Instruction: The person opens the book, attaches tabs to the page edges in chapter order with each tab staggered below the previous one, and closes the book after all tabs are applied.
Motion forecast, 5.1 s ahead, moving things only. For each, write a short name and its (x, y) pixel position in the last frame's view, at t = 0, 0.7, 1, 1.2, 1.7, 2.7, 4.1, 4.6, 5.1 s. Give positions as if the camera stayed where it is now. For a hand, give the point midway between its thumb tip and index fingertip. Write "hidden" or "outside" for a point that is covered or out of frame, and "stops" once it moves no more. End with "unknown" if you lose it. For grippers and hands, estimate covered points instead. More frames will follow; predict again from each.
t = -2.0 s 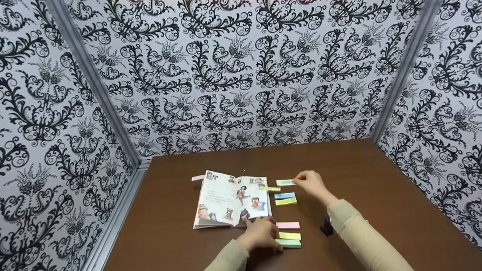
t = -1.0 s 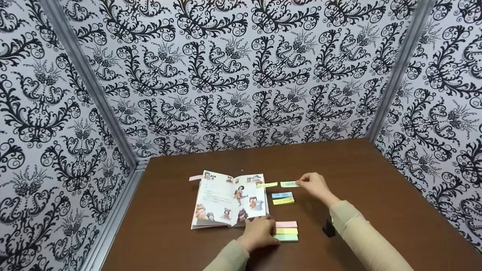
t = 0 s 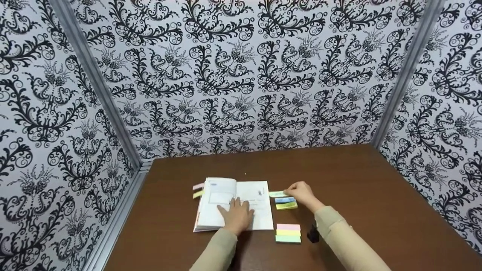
pale green sticky tab: (277, 193) (273, 200) (273, 202) stops
left hand: (252, 210) (258, 206) (262, 208) (262, 209) (263, 211) (266, 210) (266, 212) (268, 211) (272, 210)
right hand: (287, 195) (283, 201) (283, 203) (283, 204) (283, 204) (286, 203) (270, 240) stops

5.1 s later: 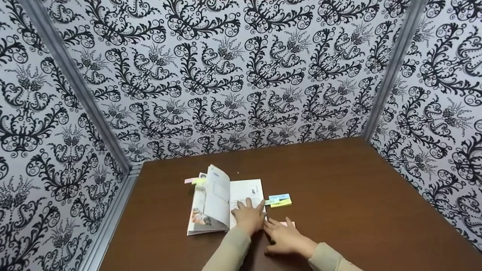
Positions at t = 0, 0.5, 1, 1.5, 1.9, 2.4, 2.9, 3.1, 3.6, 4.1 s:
pale green sticky tab: (271, 201) (271, 201) (271, 201) (271, 201) (271, 201) (268, 202) (270, 202) (269, 199) (262, 185) (261, 183)
left hand: (267, 209) (265, 215) (257, 227) (251, 228) (250, 228) (250, 225) (248, 216) (249, 212) (250, 226) (250, 215)
right hand: (265, 241) (265, 240) (267, 239) (273, 234) (274, 235) (274, 234) (272, 235) (271, 236) (270, 237) (271, 231)

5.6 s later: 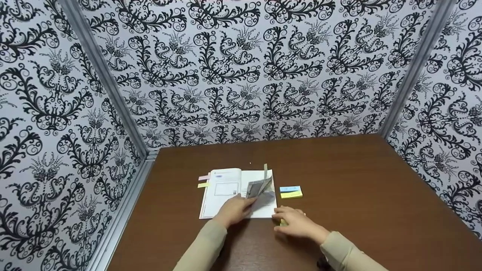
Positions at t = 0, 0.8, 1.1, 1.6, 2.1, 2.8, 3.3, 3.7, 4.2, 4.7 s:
pale green sticky tab: (266, 170) (252, 163) (220, 164) (201, 187) (200, 194) stops
left hand: (256, 206) (250, 200) (238, 199) (226, 208) (220, 212) (223, 206) (249, 200) (246, 201) (246, 201) (244, 196)
right hand: (275, 225) (276, 216) (271, 221) (269, 221) (251, 220) (242, 223) (242, 226) (244, 226) (244, 225) (248, 217)

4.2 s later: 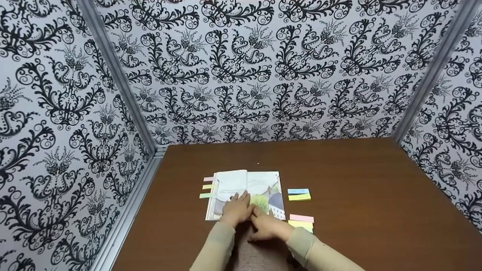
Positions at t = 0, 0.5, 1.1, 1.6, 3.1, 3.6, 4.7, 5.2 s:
left hand: (253, 202) (251, 196) (242, 197) stops
right hand: (251, 227) (255, 218) (257, 219) (244, 203) (245, 190) (247, 188) (248, 183) (247, 190)

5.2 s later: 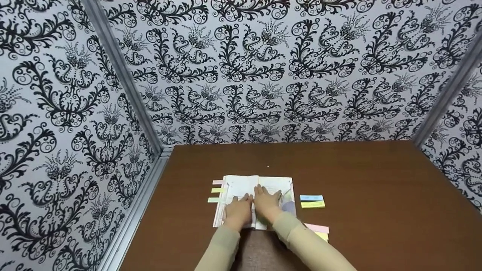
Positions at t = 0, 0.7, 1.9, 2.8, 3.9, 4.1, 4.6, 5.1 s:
right hand: (257, 196) (256, 210) (261, 215) (317, 196) (316, 197) stops

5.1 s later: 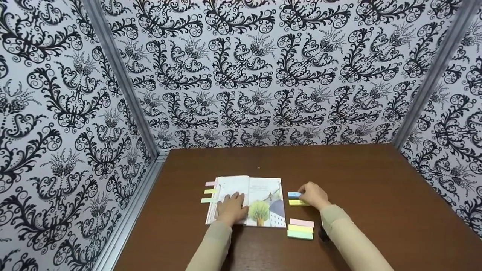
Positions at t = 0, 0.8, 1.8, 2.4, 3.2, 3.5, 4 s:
blue sticky tab: (297, 194) (297, 189) (284, 189) (282, 190) stops
left hand: (247, 202) (256, 199) (276, 193) stops
right hand: (301, 197) (302, 193) (287, 193) (285, 193) (287, 196) (288, 196) (288, 191)

